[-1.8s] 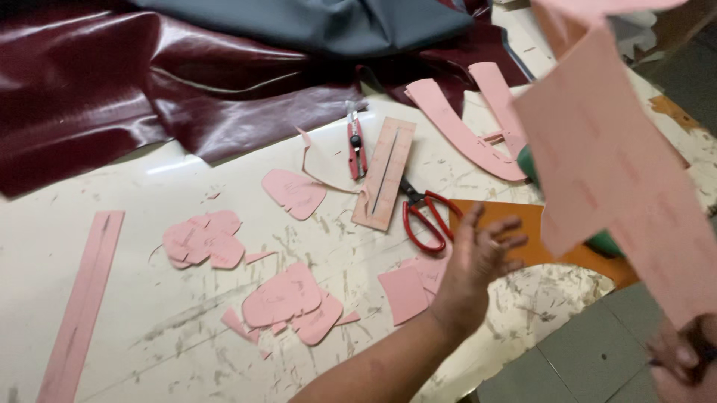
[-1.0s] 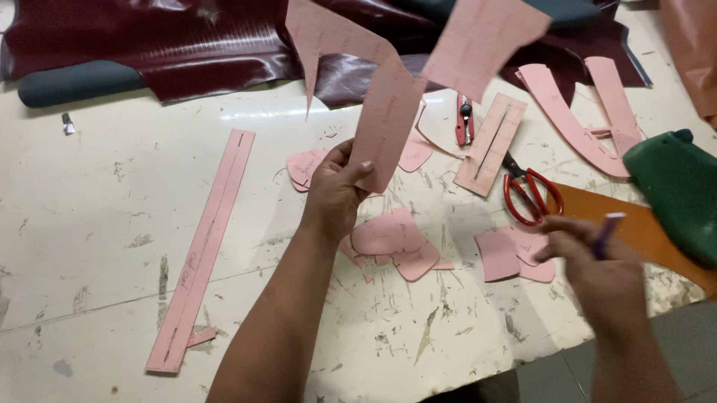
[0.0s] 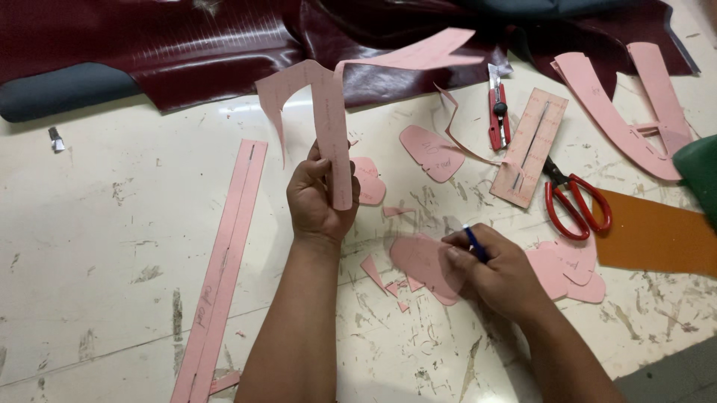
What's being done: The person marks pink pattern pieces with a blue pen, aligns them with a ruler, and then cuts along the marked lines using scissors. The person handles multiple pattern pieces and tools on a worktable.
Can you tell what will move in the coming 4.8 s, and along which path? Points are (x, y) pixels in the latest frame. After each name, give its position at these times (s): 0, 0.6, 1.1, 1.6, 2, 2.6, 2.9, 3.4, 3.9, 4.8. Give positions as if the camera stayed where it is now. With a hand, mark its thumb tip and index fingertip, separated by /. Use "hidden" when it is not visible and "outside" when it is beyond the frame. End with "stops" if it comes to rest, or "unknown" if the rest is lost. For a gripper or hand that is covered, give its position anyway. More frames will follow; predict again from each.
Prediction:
large irregular pink sheet: (327, 95) (360, 93) (387, 104) (403, 111) (397, 113) (396, 118) (396, 117) (397, 116) (403, 117) (414, 118)
blue pen: (475, 244) (532, 183) (499, 238) (531, 279) (559, 293) (570, 301) (564, 328) (543, 328) (520, 315) (499, 281)
rounded pink pattern piece: (426, 265) (476, 195) (458, 144) stops
squarish pink pattern piece: (547, 272) (547, 272) (547, 272) (547, 272) (525, 279) (480, 346) stops
notched tapered pink pattern piece: (585, 289) (585, 289) (585, 289) (585, 289) (585, 289) (545, 271) (533, 278) (510, 303) (505, 296) (498, 286)
left hand: (324, 158)/(330, 127) (353, 163)/(362, 132) (373, 169)/(383, 140) (384, 179)/(391, 151) (379, 181)/(386, 152) (379, 182)/(385, 153) (377, 183)/(384, 152) (378, 183)/(384, 152) (384, 182)/(392, 154) (396, 183)/(402, 159)
right hand: (451, 250)/(449, 239) (507, 194)/(502, 184) (471, 245)/(474, 228) (513, 275)/(534, 256) (548, 294)/(550, 278) (546, 295)/(568, 282) (537, 322)/(555, 300) (513, 337)/(536, 312) (486, 323)/(515, 275) (470, 303)/(491, 257)

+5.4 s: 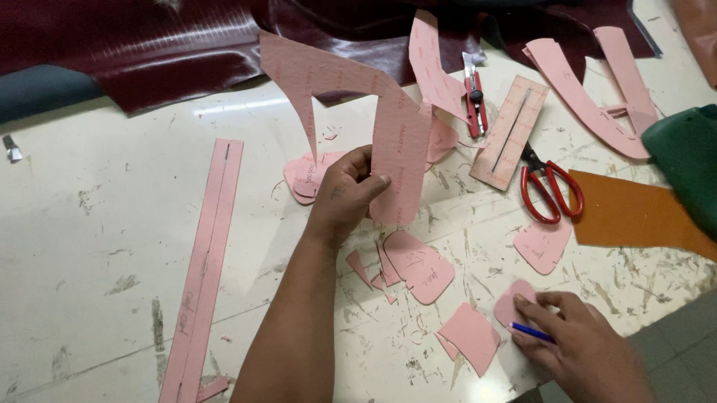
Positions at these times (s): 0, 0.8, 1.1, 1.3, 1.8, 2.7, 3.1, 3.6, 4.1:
large irregular pink sheet: (400, 112) (427, 134) (421, 132) (413, 125) (413, 121) (417, 129) stops
blue pen: (532, 332) (619, 332) (546, 173) (499, 167) (500, 178) (478, 173) (477, 172) (479, 172) (473, 175)
notched tapered pink pattern piece: (515, 306) (546, 295) (477, 175) (437, 163) (433, 171) (420, 183) stops
left hand: (384, 180)/(386, 154) (410, 193)/(413, 155) (406, 187)/(410, 152) (398, 184)/(399, 149) (399, 180)/(404, 152) stops
right hand: (521, 339)/(524, 308) (579, 305)/(591, 290) (505, 174)/(509, 149) (465, 165)/(477, 151) (459, 193)/(459, 194) (446, 180)/(445, 164) (444, 181)/(444, 157) (443, 182)/(451, 156) (439, 186)/(440, 164)

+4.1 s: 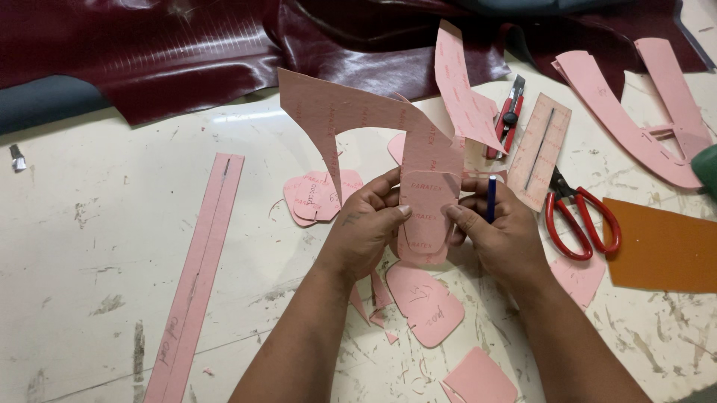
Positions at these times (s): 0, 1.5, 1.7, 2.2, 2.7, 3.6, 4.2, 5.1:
large irregular pink sheet: (431, 143) (391, 132) (389, 134) (388, 136) (397, 141) (401, 133) (419, 132) (425, 136)
blue pen: (491, 199) (511, 196) (570, 193) (390, 310) (413, 287) (512, 247) (484, 214) (484, 205)
notched tapered pink pattern piece: (428, 213) (465, 248) stops
notched rounded pink template: (426, 303) (426, 303) (426, 303) (416, 316) (425, 303) (455, 177) (423, 207) (421, 207)
thin pink offcut strip: hidden (469, 167) (469, 167) (484, 170) stops
left hand: (408, 206)/(417, 168) (368, 170)/(379, 150) (364, 169)/(377, 151) (361, 172)/(375, 154) (379, 187)/(386, 157) (388, 184)/(391, 151) (392, 183)/(399, 151) (400, 190)/(409, 167)
right hand: (452, 210)/(454, 185) (488, 201)/(488, 183) (512, 195)/(516, 186) (414, 359)/(377, 285) (418, 326)/(416, 264) (453, 233)/(468, 198) (439, 220)/(447, 221) (436, 216)/(441, 214)

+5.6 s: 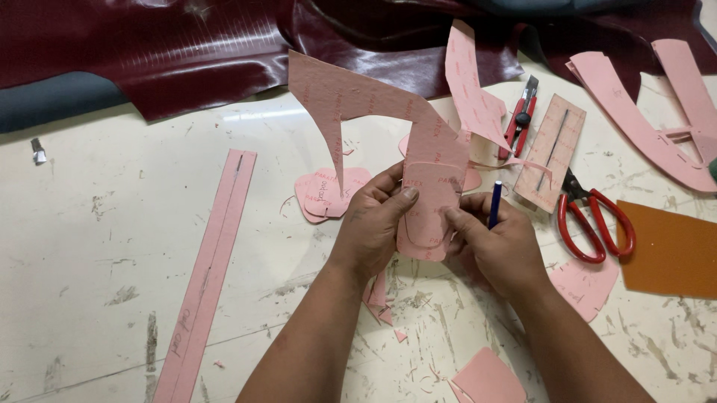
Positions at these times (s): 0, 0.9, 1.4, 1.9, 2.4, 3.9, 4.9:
large irregular pink sheet: (437, 137) (439, 134) (438, 135) (442, 137) (431, 135) (372, 299) (372, 299)
blue pen: (494, 205) (493, 205) (492, 205) (495, 206) (524, 208) hidden hidden
notched rounded pink template: (430, 206) (433, 206) (432, 206) (435, 207) (425, 206) (368, 371) (368, 371)
left hand: (412, 189)/(420, 163) (411, 190)/(424, 169) (411, 189)/(424, 171) (421, 202)/(427, 180) (415, 193)/(422, 178) unknown
right hand: (452, 212)/(450, 212) (451, 212)/(447, 216) (451, 211)/(446, 218) (454, 211)/(451, 222) (490, 193)/(481, 197) outside unknown

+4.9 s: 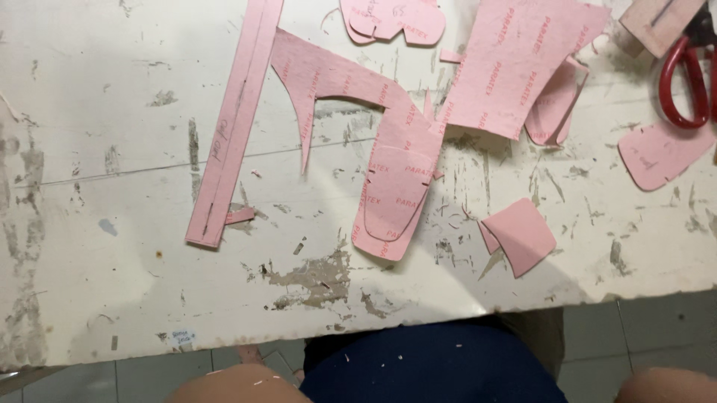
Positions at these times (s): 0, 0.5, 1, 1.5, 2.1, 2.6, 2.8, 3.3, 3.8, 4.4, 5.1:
blue pen: hidden hidden hidden (501, 183) (476, 195) (482, 194) (478, 197) (480, 200) (484, 196) (545, 165) (395, 175)
notched rounded pink template: (395, 194) (395, 194) (395, 194) (403, 179) (407, 191) (411, 194) (411, 194) (412, 195) (410, 195) (411, 190) (413, 240)
left hand: (462, 369)/(458, 342) (457, 402)/(460, 367) (460, 307)/(461, 273) (413, 235)/(413, 208) (400, 249)/(406, 213) (407, 251)/(396, 216) (405, 253)/(397, 217) (401, 251)/(394, 216) (399, 251)/(393, 216) (439, 262)/(422, 222) (483, 302)/(482, 257)

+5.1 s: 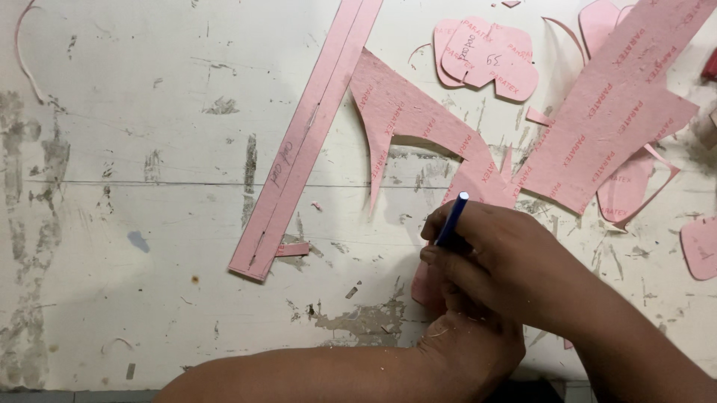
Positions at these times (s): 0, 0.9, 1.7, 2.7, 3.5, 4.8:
blue pen: (450, 222) (468, 196) (480, 201) (491, 204) (498, 205) (472, 177)
notched rounded pink template: (435, 274) (439, 265) (439, 264) (438, 262) (438, 261) (444, 252)
left hand: (498, 347)/(501, 302) (489, 318)/(489, 275) (492, 319)/(489, 275) (494, 315)/(489, 269) stops
right hand: (432, 259)/(432, 231) (438, 230)/(445, 214) (443, 228)/(451, 217) (453, 224)/(457, 213) (460, 223)/(464, 211) (442, 210)/(448, 192)

